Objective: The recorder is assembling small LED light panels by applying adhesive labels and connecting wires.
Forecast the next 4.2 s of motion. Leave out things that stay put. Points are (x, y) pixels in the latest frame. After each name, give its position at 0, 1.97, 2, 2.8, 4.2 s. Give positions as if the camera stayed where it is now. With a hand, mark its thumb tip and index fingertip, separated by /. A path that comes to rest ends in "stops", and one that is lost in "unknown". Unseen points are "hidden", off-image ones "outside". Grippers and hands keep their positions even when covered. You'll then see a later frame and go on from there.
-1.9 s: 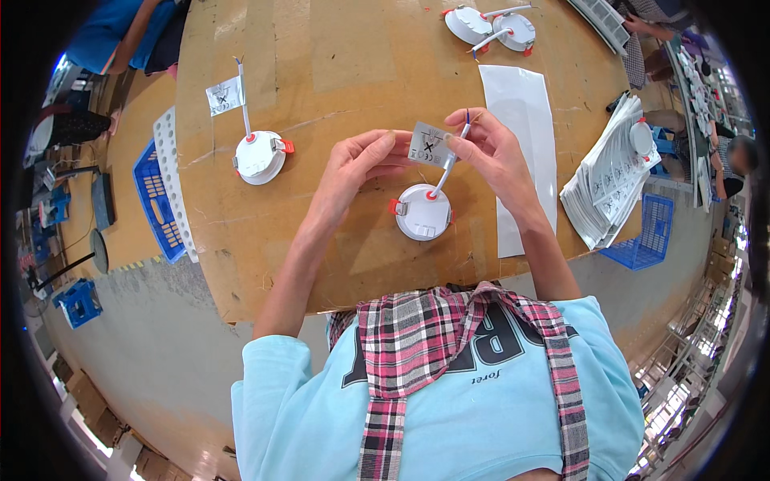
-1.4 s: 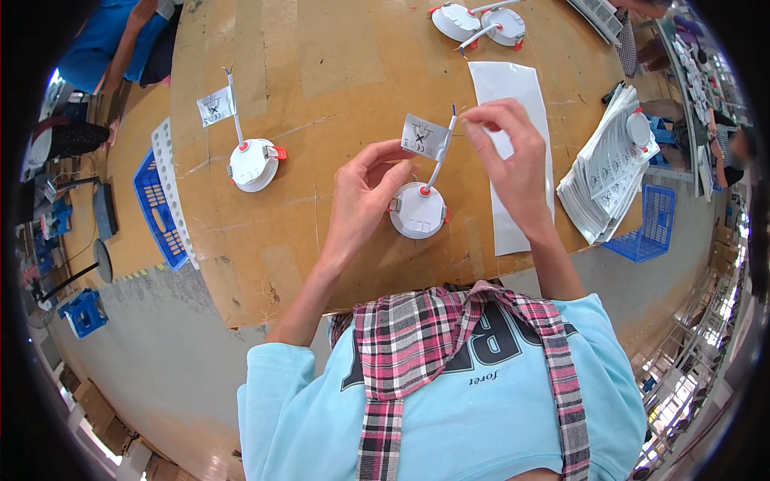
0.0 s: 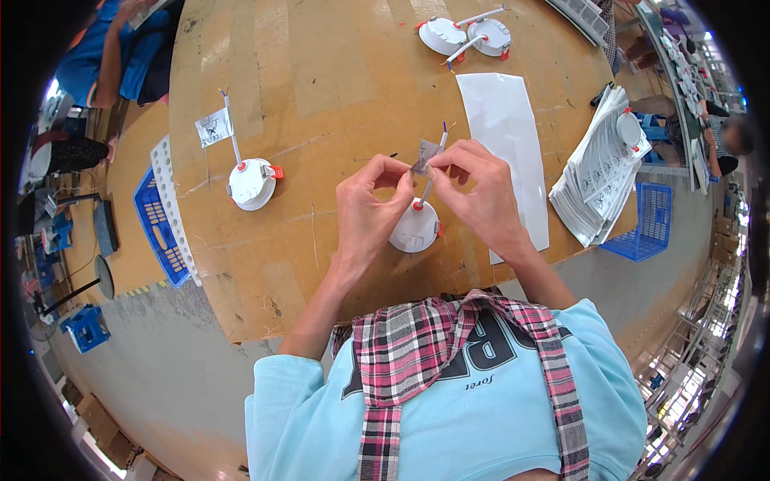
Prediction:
white round LED downlight with cable and red clips: (414, 225) (418, 226) (418, 227) (414, 232) (399, 218)
silver printed adhesive label: (426, 158) (433, 164) (433, 165) (427, 179) (409, 152)
left hand: (406, 175)/(407, 173) (421, 174)/(417, 173) (422, 175)/(416, 173) (420, 171)/(418, 168) (373, 139)/(380, 145)
right hand: (437, 174)/(438, 167) (435, 174)/(447, 171) (436, 174)/(447, 172) (435, 176)/(435, 176) (456, 142)/(439, 137)

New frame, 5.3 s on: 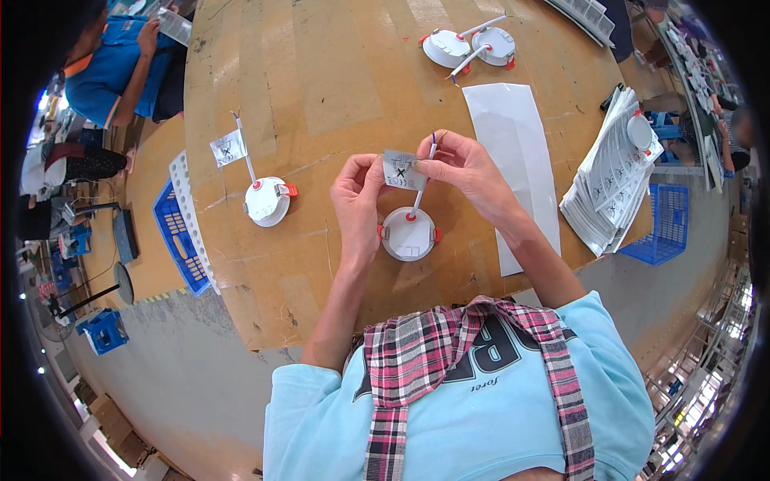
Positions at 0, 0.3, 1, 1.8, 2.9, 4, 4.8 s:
white round LED downlight with cable and red clips: (408, 233) (408, 232) (408, 232) (409, 228) (409, 224) (416, 220) (424, 227)
silver printed adhesive label: (404, 171) (404, 170) (403, 168) (403, 161) (405, 165) (399, 167) (423, 163)
left hand: (375, 161)/(387, 162) (375, 160)/(387, 161) (375, 159)/(389, 160) (343, 150)/(388, 153) (386, 146)/(392, 148) (381, 154)/(385, 157) (401, 154)/(406, 152)

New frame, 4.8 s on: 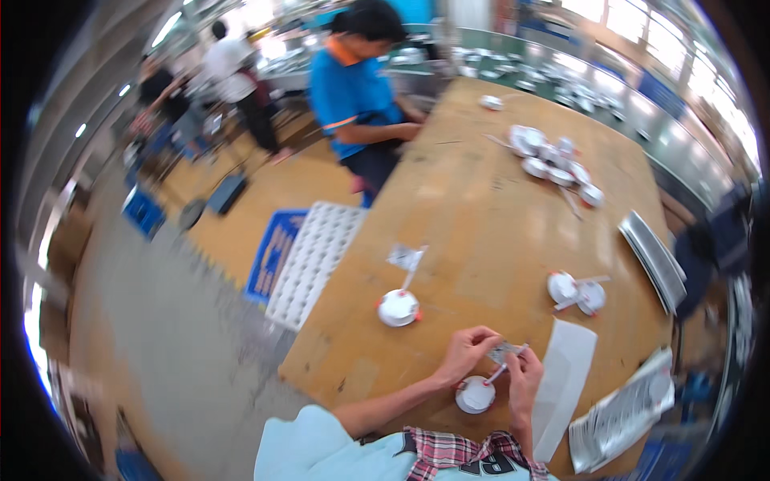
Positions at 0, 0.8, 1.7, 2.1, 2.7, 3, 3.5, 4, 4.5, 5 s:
white round LED downlight with cable and red clips: (475, 394) (482, 388) (487, 387) (479, 385) (481, 387) (484, 383) (490, 377) (487, 380) (484, 391) (481, 388)
silver printed adhesive label: (504, 354) (508, 348) (510, 349) (499, 344) (503, 344) (507, 340) stops
left hand: (496, 340)/(498, 341) (506, 335)/(507, 337) (504, 334)/(505, 338) (493, 326)/(497, 334) (495, 336)/(497, 340) (493, 340)/(493, 335) (497, 383)/(499, 364) (498, 376)/(498, 364) (494, 369)/(498, 376) (494, 368)/(494, 373)
right hand: (508, 354)/(504, 352) (523, 345)/(517, 343) (529, 337)/(521, 342) (518, 342)/(517, 352) (522, 342)/(514, 347) (525, 340)/(519, 343) (534, 339)/(529, 341) (528, 341)/(521, 343) (517, 350)/(533, 323) (532, 344)/(542, 324)

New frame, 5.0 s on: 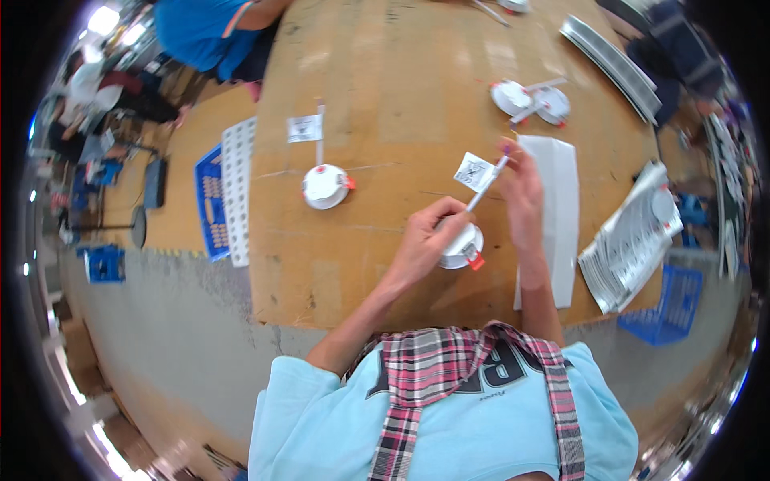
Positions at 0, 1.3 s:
white round LED downlight with cable and red clips: (457, 242) (402, 121)
silver printed adhesive label: (474, 172) (425, 71)
white round LED downlight with tagged cable: (325, 186) (398, 84)
left hand: (464, 214)/(467, 219) (418, 109)/(414, 101)
right hand: (500, 172)/(504, 145) (479, 178)/(469, 172)

